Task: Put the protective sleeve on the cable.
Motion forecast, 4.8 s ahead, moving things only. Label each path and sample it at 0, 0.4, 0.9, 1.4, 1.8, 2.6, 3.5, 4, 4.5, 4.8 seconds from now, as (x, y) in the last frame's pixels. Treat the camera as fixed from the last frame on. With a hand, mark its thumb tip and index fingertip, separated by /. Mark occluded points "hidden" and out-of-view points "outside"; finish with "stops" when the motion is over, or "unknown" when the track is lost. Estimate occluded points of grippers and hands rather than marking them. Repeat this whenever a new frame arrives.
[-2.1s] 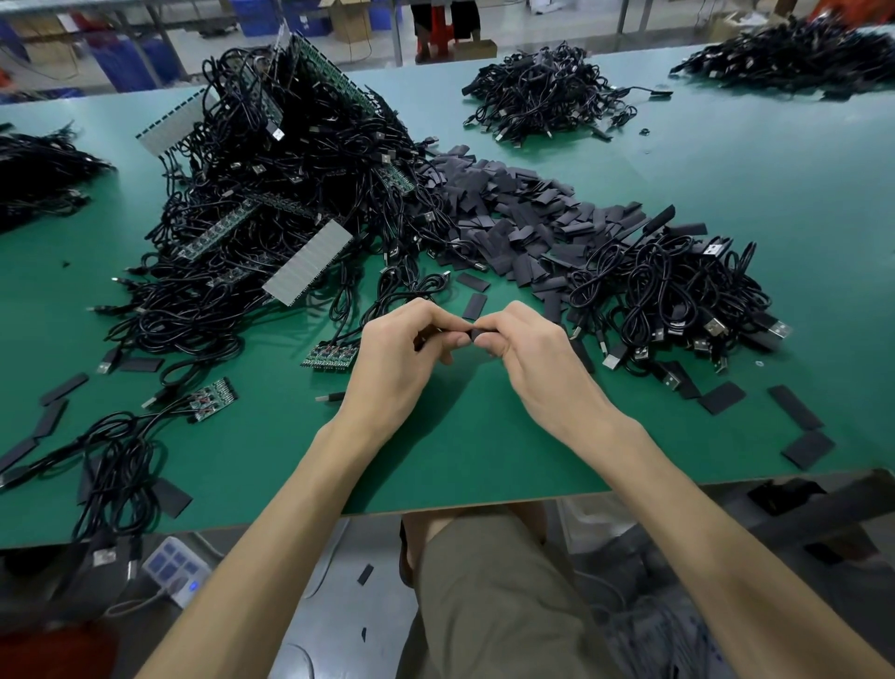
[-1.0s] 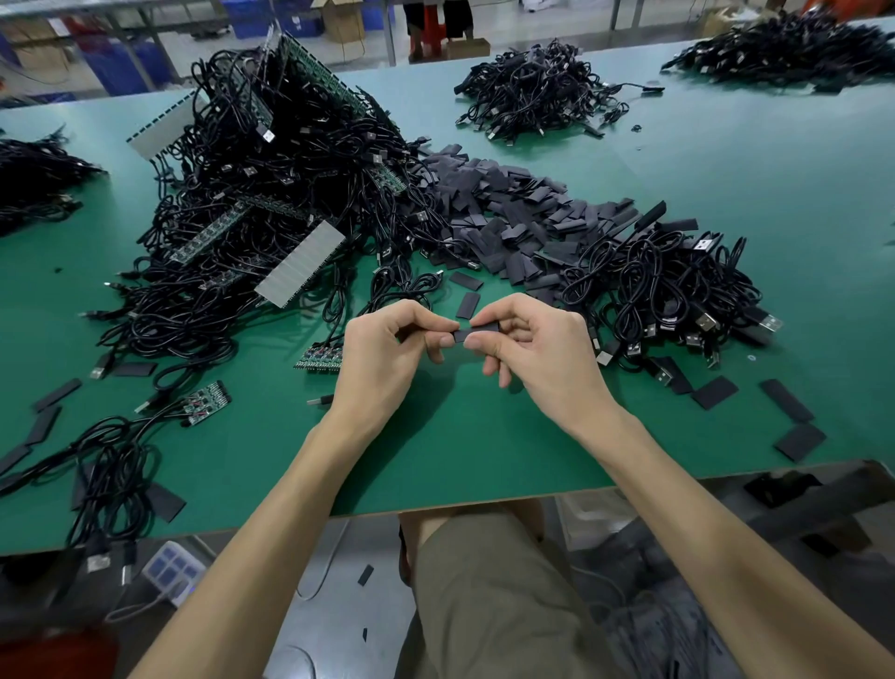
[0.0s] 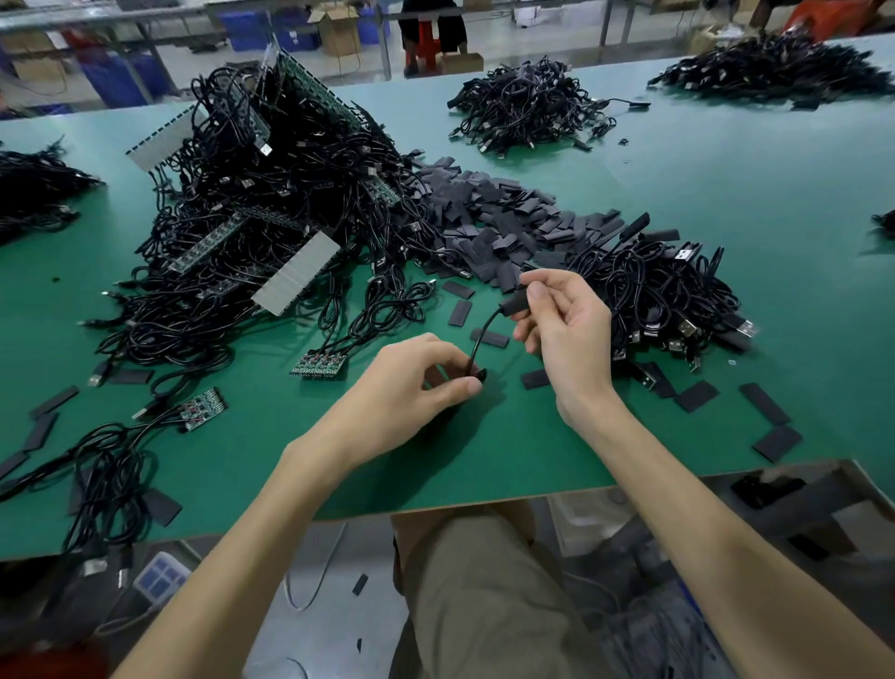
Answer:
black USB cable: (475, 357) (545, 314) hidden hidden hidden hidden hidden hidden hidden hidden
flat black sleeve: (513, 301) (541, 180) hidden hidden hidden hidden hidden hidden hidden hidden
black USB cable: hidden hidden hidden hidden hidden hidden (510, 309) (507, 311) (474, 315) hidden
black USB cable: (385, 311) (385, 311) (385, 311) (394, 304) (403, 304) hidden (425, 313) (438, 307) stops
left hand: (478, 384)/(472, 378) (551, 261)/(546, 275) (508, 273)/(522, 251) (404, 352)/(361, 341) (441, 335)/(447, 333) (438, 331)/(428, 339) (354, 366)/(376, 328) (464, 353)/(465, 328) (444, 341)/(433, 335) (439, 333)/(442, 333)
right hand: (536, 290)/(524, 285) (515, 313)/(502, 299) (510, 301)/(499, 301) (501, 308)/(493, 300) (465, 350)/(465, 322) (464, 341)/(471, 346) (594, 273)/(583, 269) (576, 275)/(575, 269) (493, 308)/(483, 297) (473, 334)/(464, 323)

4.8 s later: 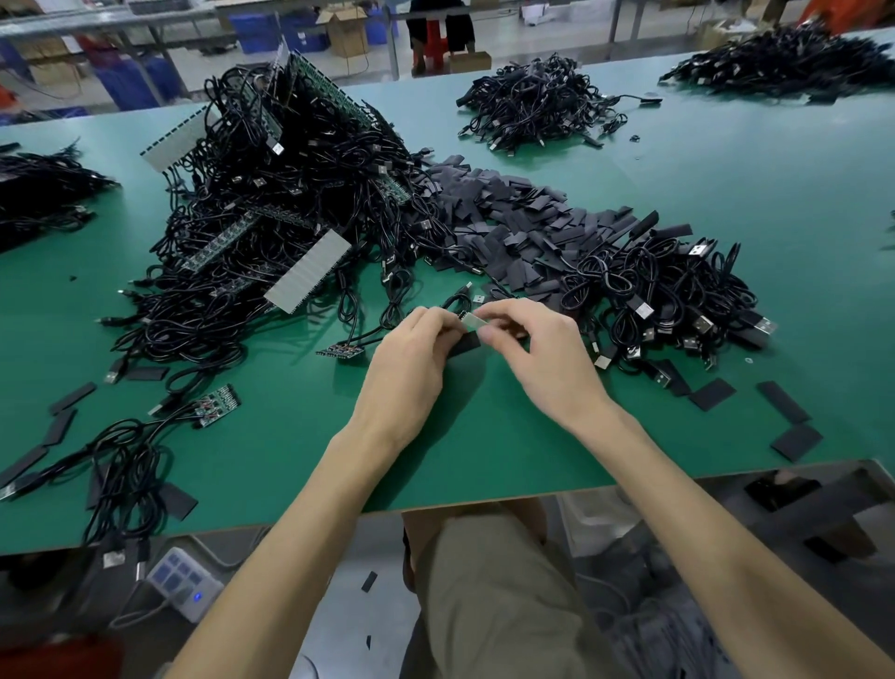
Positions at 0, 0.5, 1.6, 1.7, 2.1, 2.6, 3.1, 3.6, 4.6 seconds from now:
flat black sleeve: (463, 343) (466, 335) (455, 325) (453, 329) (459, 337) (466, 341) stops
left hand: (450, 331)/(453, 331) (475, 344)/(463, 322) (441, 346)/(444, 313) (433, 348)/(441, 309) (440, 350)/(456, 326) (448, 357)/(462, 327) (449, 359)/(462, 331) (446, 355)/(467, 337) (456, 349)/(470, 327)
right hand: (485, 332)/(475, 320) (483, 326)/(481, 335) (490, 324)/(479, 336) (485, 328)/(475, 342) (490, 321)/(480, 338) (477, 330)/(469, 339) (482, 331)/(489, 325) (473, 339)/(480, 344) (484, 338)/(481, 333)

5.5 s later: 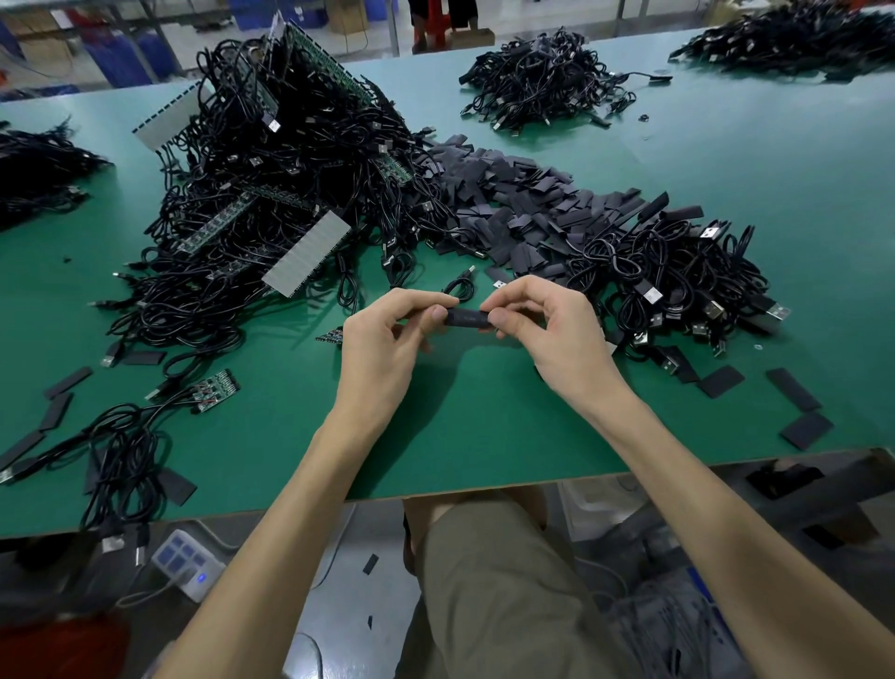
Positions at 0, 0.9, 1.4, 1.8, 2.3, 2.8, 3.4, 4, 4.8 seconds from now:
black USB cable: hidden hidden (552, 281) (528, 217) (619, 231) (628, 255) hidden hidden hidden
flat black sleeve: (467, 319) (517, 267) (568, 242) (481, 127) (572, 140) hidden hidden hidden hidden
black USB cable: (454, 288) (454, 288) (454, 288) (454, 288) (454, 288) (454, 288) (436, 297) (431, 272) (432, 273)
left hand: (442, 316)/(451, 303) (478, 330)/(483, 300) (539, 315)/(546, 300) (528, 215)/(531, 223) (629, 208)/(622, 225) (607, 225)/(614, 221) (395, 340)/(375, 319) (464, 319)/(457, 307) (468, 316)/(462, 321)
right hand: (491, 318)/(487, 311) (528, 279)/(531, 271) (566, 259)/(571, 255) (545, 269)/(546, 255) (517, 301)/(518, 278) (515, 316)/(510, 305) (503, 304)/(501, 281) (487, 323)/(490, 309) (482, 325)/(497, 331)

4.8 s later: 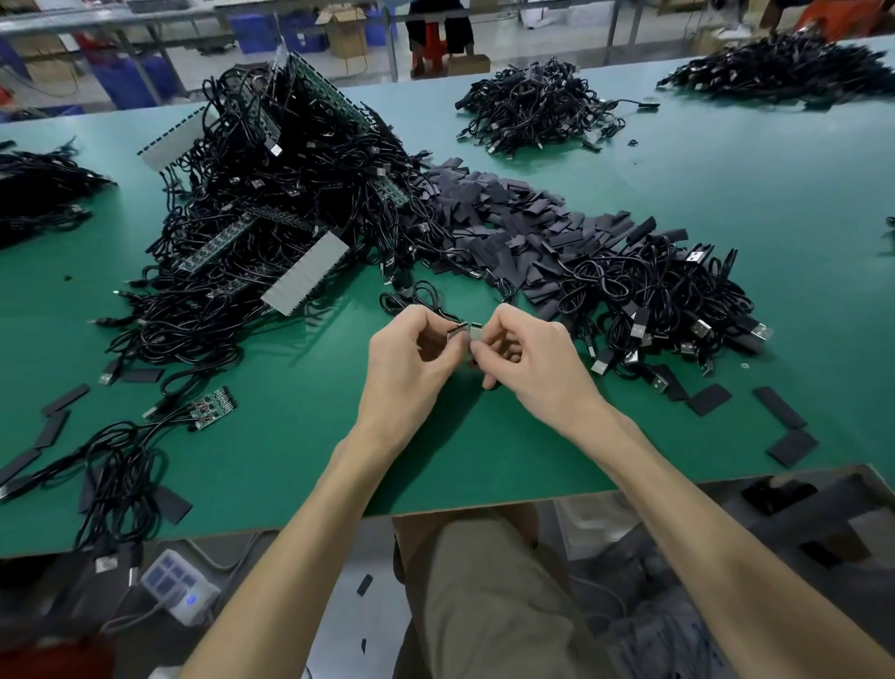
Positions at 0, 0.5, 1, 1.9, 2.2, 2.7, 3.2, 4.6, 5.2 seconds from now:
black USB cable: hidden (522, 281) (517, 292) (496, 294) (494, 294) (493, 295) (493, 293) (502, 301) (504, 303)
flat black sleeve: (505, 340) (505, 340) (489, 342) (461, 345) (462, 351) (472, 333) (467, 327) (460, 336) (469, 339)
black USB cable: (394, 304) (380, 309) (365, 315) stops
left hand: (460, 337)/(455, 342) (373, 317)/(361, 297) (508, 367)/(522, 338) (457, 320)/(456, 341) (460, 328)/(462, 333) (476, 343)/(467, 310) (460, 341)/(458, 311) (436, 352)/(455, 318) (442, 355)/(463, 329)
right hand: (475, 346)/(489, 351) (568, 274)/(560, 271) (557, 281)/(548, 280) (471, 341)/(469, 337) (470, 346)/(474, 350) (481, 327)/(484, 339) (492, 317)/(480, 310) (486, 326)/(486, 340) (492, 323)/(488, 337)

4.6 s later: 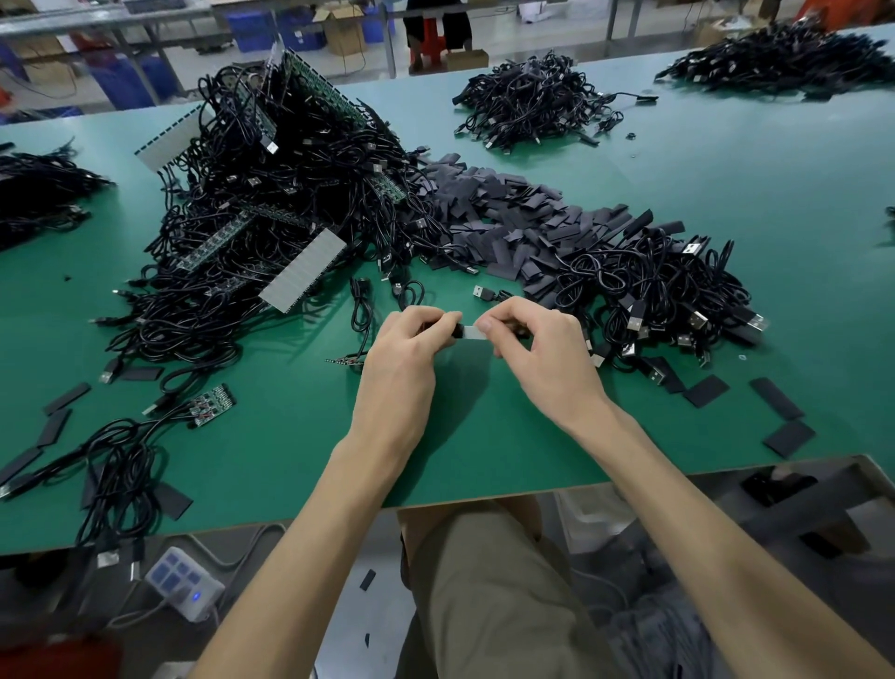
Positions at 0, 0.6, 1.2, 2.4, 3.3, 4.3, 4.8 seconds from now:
black USB cable: (499, 295) (501, 298) (498, 290) (501, 300) (500, 302) (503, 296) (505, 347)
flat black sleeve: (456, 330) (464, 332) (455, 326) (465, 338) (468, 346) (456, 320) (514, 253)
left hand: (434, 348)/(453, 313) (440, 350)/(460, 324) (436, 344)/(456, 323) (434, 348)/(461, 329) (447, 353)/(467, 337) (419, 301)/(433, 298) (498, 366)/(490, 343)
right hand: (483, 321)/(483, 335) (489, 318)/(485, 332) (484, 320)/(475, 316) (476, 329)/(477, 332) (476, 345)/(479, 343) (475, 333)/(474, 330) (522, 286)/(507, 284)

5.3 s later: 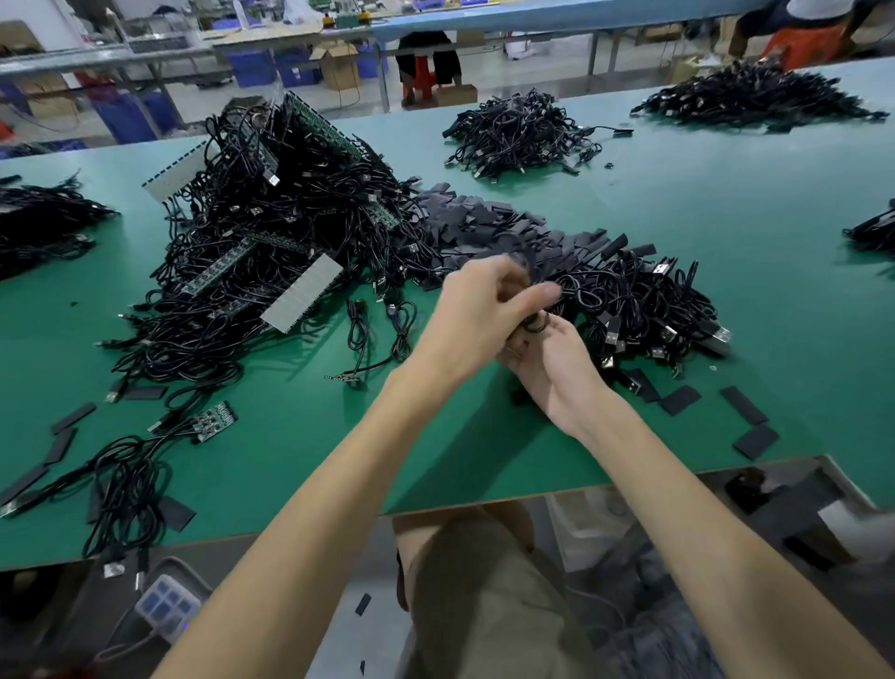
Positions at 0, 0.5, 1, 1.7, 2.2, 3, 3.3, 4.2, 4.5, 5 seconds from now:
black USB cable: (534, 316) (577, 285) hidden hidden hidden hidden hidden hidden hidden hidden
black USB cable: (401, 328) (407, 326) (413, 324) (435, 315) (437, 317) (467, 327) (484, 372) (446, 435) stops
black USB cable: (357, 332) (357, 332) (367, 322) (403, 324) (407, 326) (415, 356) (426, 354) (368, 361) stops
left hand: (555, 287)/(532, 298) (495, 293)/(491, 281) (397, 377)/(394, 363) (447, 359)/(443, 360) (448, 366)/(445, 362) (337, 334)/(344, 324) (342, 348)/(327, 315) (451, 355)/(453, 352) stops
right hand: (510, 316)/(495, 319) (491, 341)/(479, 326) (472, 350)/(467, 333) (456, 370)/(462, 363) (458, 376)/(473, 374) (553, 295)/(552, 293) (554, 293)/(552, 297) (497, 355)/(496, 331) (503, 350)/(494, 332) (468, 371)/(484, 351)

